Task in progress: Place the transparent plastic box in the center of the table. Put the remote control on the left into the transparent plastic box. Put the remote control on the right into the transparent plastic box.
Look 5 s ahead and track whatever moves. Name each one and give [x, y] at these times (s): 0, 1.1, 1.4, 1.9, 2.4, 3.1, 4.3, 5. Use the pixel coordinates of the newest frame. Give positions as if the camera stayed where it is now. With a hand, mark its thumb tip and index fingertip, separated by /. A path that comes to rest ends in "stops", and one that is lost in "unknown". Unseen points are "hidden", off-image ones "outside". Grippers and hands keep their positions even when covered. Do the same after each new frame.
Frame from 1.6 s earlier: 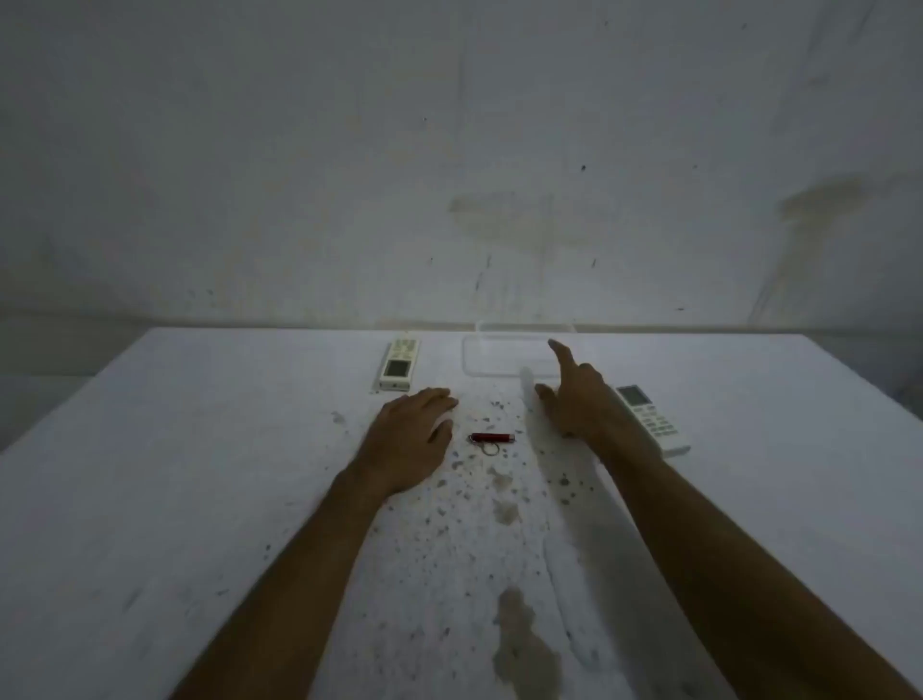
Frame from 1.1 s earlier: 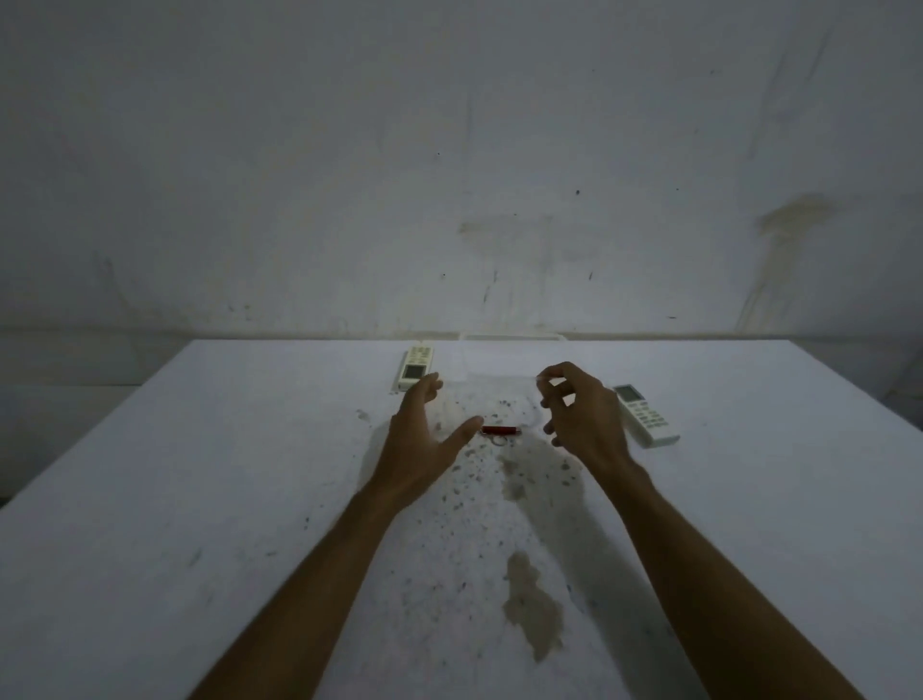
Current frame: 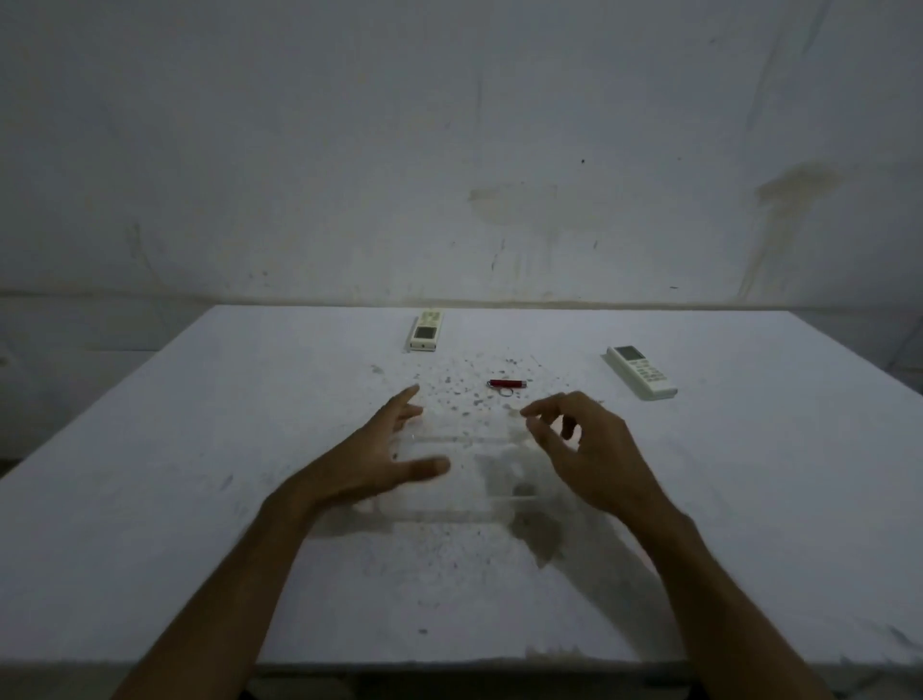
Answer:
cream remote control: [425, 331] [439, 321] [457, 353] [464, 400] [478, 429] [485, 450] [488, 458] [488, 458]
white remote control: [642, 371] [642, 371] [642, 371] [642, 371] [642, 371] [642, 371] [632, 351] [485, 376]
left hand: [447, 460]/[424, 389] [443, 330]/[430, 319] [453, 367]/[445, 335] [438, 390]/[430, 361] [448, 492]/[431, 395] [457, 486]/[432, 396] [617, 399]/[595, 361] [473, 379]/[459, 347]
right hand: [530, 421]/[523, 413] [525, 362]/[524, 353] [527, 322]/[512, 331] [474, 426]/[470, 390] [475, 449]/[468, 407] [490, 451]/[480, 433] [631, 359]/[646, 363] [474, 408]/[485, 331]

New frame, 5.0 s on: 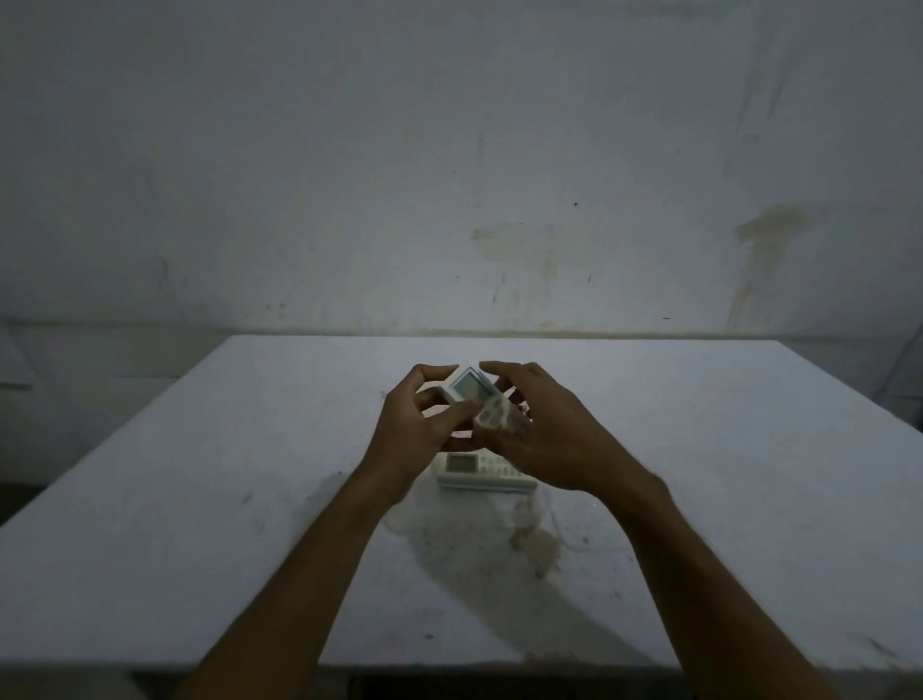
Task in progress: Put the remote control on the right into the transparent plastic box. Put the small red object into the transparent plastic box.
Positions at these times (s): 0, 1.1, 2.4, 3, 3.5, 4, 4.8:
white remote control: [486, 400] hidden [481, 505] stops
small red keychain tool: [508, 408] [508, 408] [471, 401] [437, 382] [437, 388] [425, 466] [422, 491]
left hand: [475, 403]/[462, 374] [450, 516]/[426, 437] [432, 405]/[433, 388] [440, 392]/[424, 372] [437, 396]/[428, 402] [420, 528]/[438, 429] [435, 525]/[438, 428]
right hand: [476, 429]/[486, 359] [449, 492]/[432, 472] [485, 404]/[483, 402] [462, 385]/[454, 378] [453, 384]/[444, 380] [425, 449]/[421, 433] [424, 454]/[421, 453]

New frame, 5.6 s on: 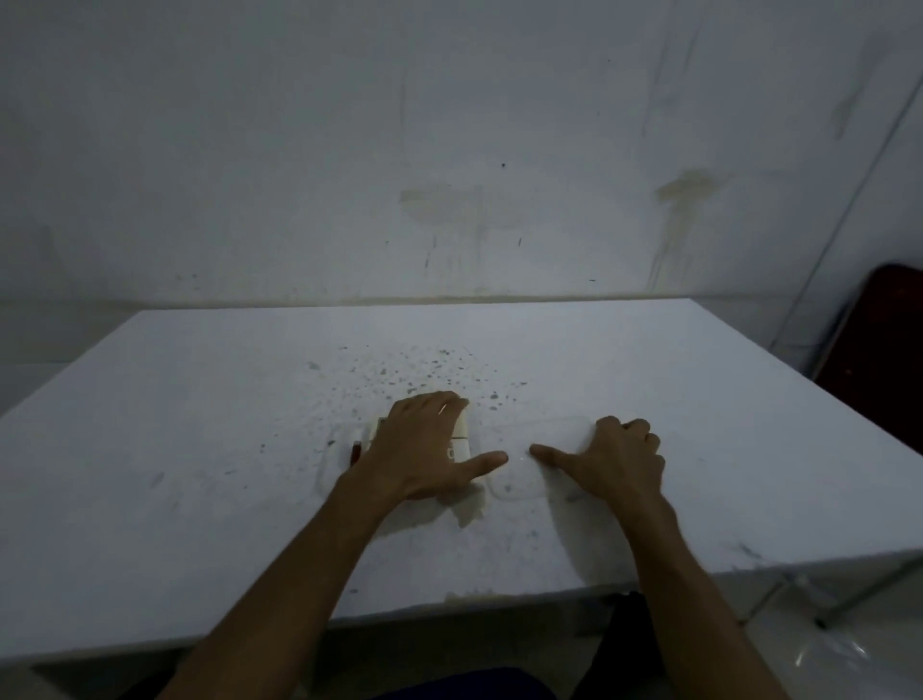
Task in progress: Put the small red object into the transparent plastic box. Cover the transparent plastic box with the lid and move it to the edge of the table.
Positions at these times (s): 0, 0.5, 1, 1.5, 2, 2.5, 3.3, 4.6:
transparent plastic box: [397, 459] [397, 459] [397, 459] [397, 459] [397, 459] [397, 459] [397, 459] [409, 445]
cream remote control: [459, 427] [459, 427] [459, 427] [459, 427] [459, 427] [459, 427] [459, 427] [395, 439]
white remote control: [460, 450] [460, 450] [460, 450] [460, 450] [460, 450] [460, 450] [460, 450] [421, 455]
transparent plastic lid: [545, 459] [565, 384] [416, 433] stops
left hand: [500, 455]/[465, 396] [493, 398]/[470, 361] [338, 392]/[344, 384] [348, 409]/[347, 409] [427, 444]/[404, 392] [430, 456]/[403, 392] [427, 451]/[402, 393] [422, 433]/[400, 387]
right hand: [532, 448]/[602, 435] [631, 355]/[641, 338] [489, 419]/[489, 395] [479, 413]/[475, 423] [475, 413]/[474, 405] [467, 397]/[469, 414] [457, 426]/[455, 391] [442, 404]/[433, 398]

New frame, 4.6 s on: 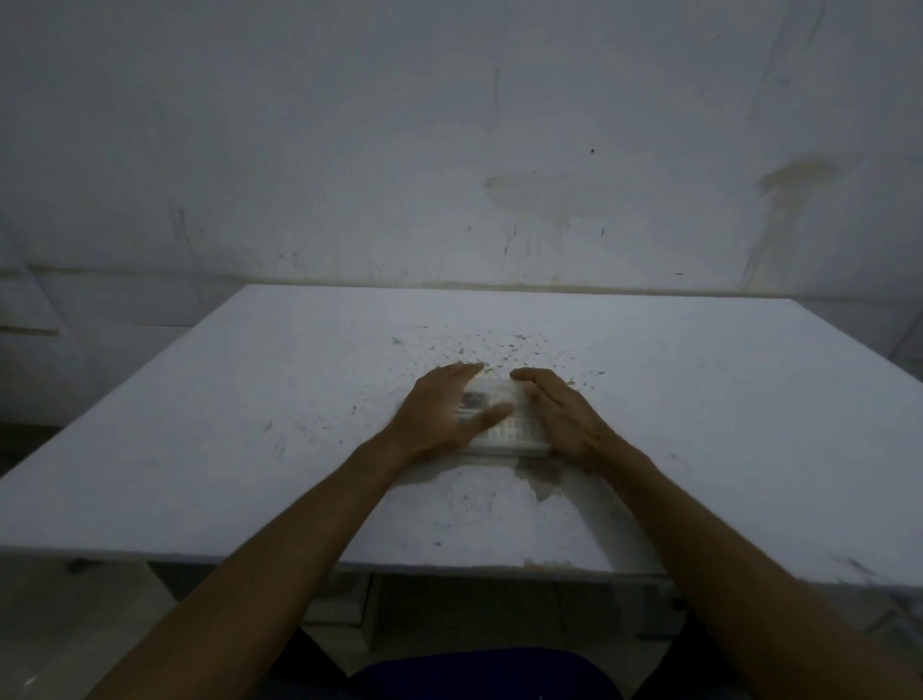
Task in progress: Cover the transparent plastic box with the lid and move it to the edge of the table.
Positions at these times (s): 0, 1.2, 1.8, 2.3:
transparent plastic box: [490, 419] [422, 329] [388, 290] [383, 288]
cream remote control: [495, 400] [423, 318] [386, 281] [384, 278]
white remote control: [502, 429] [429, 336] [389, 291] [380, 291]
transparent plastic lid: [490, 413] [422, 325] [387, 286] [383, 283]
left hand: [506, 406]/[482, 363] [416, 358]/[380, 314] [389, 296]/[354, 272] [375, 310]/[326, 279]
right hand: [524, 383]/[512, 377] [502, 354]/[506, 348] [488, 334]/[501, 316] [485, 333]/[500, 316]

